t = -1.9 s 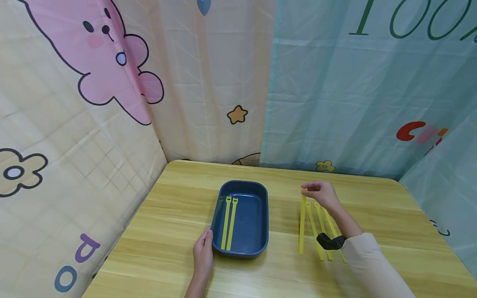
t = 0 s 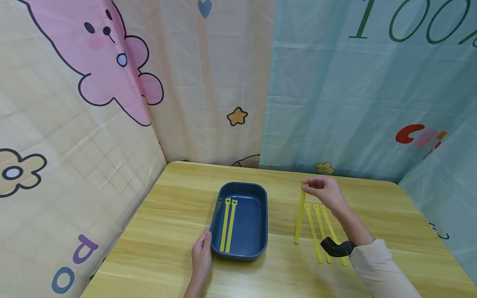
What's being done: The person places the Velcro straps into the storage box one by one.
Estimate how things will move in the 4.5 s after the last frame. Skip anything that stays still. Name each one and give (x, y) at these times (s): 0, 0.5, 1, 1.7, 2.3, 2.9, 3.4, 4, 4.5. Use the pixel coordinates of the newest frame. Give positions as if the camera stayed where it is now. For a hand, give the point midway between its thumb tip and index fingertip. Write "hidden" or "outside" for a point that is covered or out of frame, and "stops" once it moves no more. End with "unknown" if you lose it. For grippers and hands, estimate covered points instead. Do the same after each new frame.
yellow Velcro strap: (300, 214) (295, 208) (286, 201) (273, 201) (255, 212) (243, 224) (241, 223) stops
right hand: (301, 186) (296, 179) (289, 172) (275, 172) (256, 183) (244, 197) (242, 195) stops

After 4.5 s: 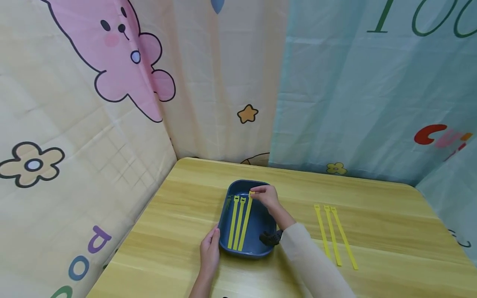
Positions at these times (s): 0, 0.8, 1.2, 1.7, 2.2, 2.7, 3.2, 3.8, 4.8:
right hand: (249, 194) (248, 197) (249, 196) (249, 190) (260, 183) (285, 186) (300, 193) (319, 199) (317, 203)

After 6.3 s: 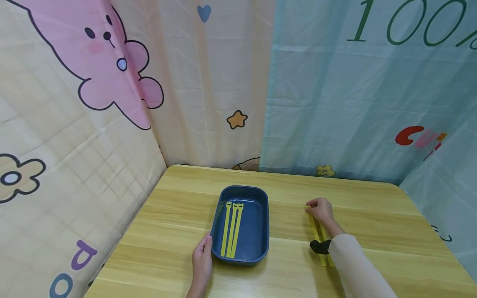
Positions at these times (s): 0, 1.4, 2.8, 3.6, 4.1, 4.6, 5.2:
yellow Velcro strap: (315, 233) (319, 234) (323, 227) hidden hidden (319, 207) (301, 202)
right hand: (306, 208) (309, 200) (311, 194) (309, 191) (310, 184) (304, 177) (296, 170)

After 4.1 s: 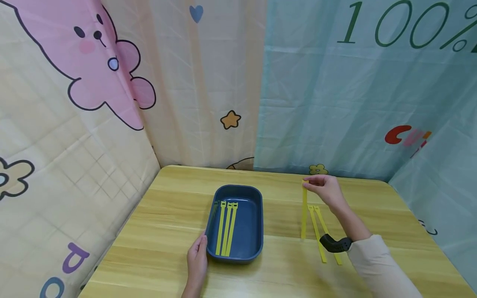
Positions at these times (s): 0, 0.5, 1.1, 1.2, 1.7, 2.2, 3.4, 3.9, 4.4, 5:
yellow Velcro strap: (304, 210) (295, 206) (285, 199) (283, 198) (269, 199) (256, 207) (240, 228) stops
right hand: (303, 183) (297, 176) (288, 169) (287, 169) (274, 171) (262, 181) (243, 201) (241, 198) stops

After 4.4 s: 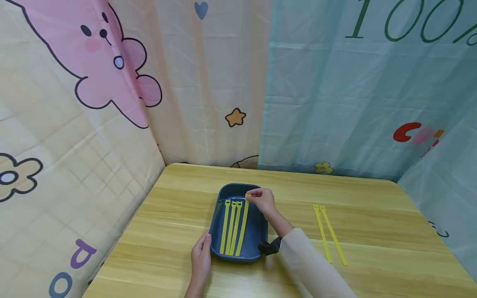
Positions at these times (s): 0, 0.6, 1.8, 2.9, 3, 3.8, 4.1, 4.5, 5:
right hand: (245, 196) (243, 196) (244, 197) (249, 195) (252, 193) (278, 198) (290, 203) (309, 201) (312, 206)

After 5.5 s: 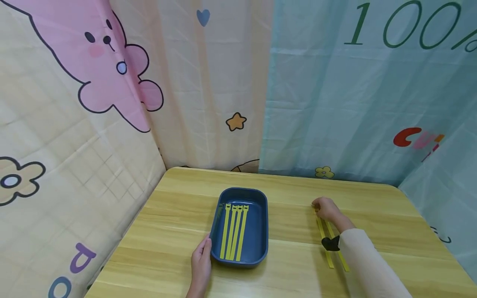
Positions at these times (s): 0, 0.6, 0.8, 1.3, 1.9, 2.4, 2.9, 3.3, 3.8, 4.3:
right hand: (314, 210) (314, 211) (314, 211) (315, 213) (314, 210) (314, 210) (314, 209) (313, 204) (313, 201) (313, 197)

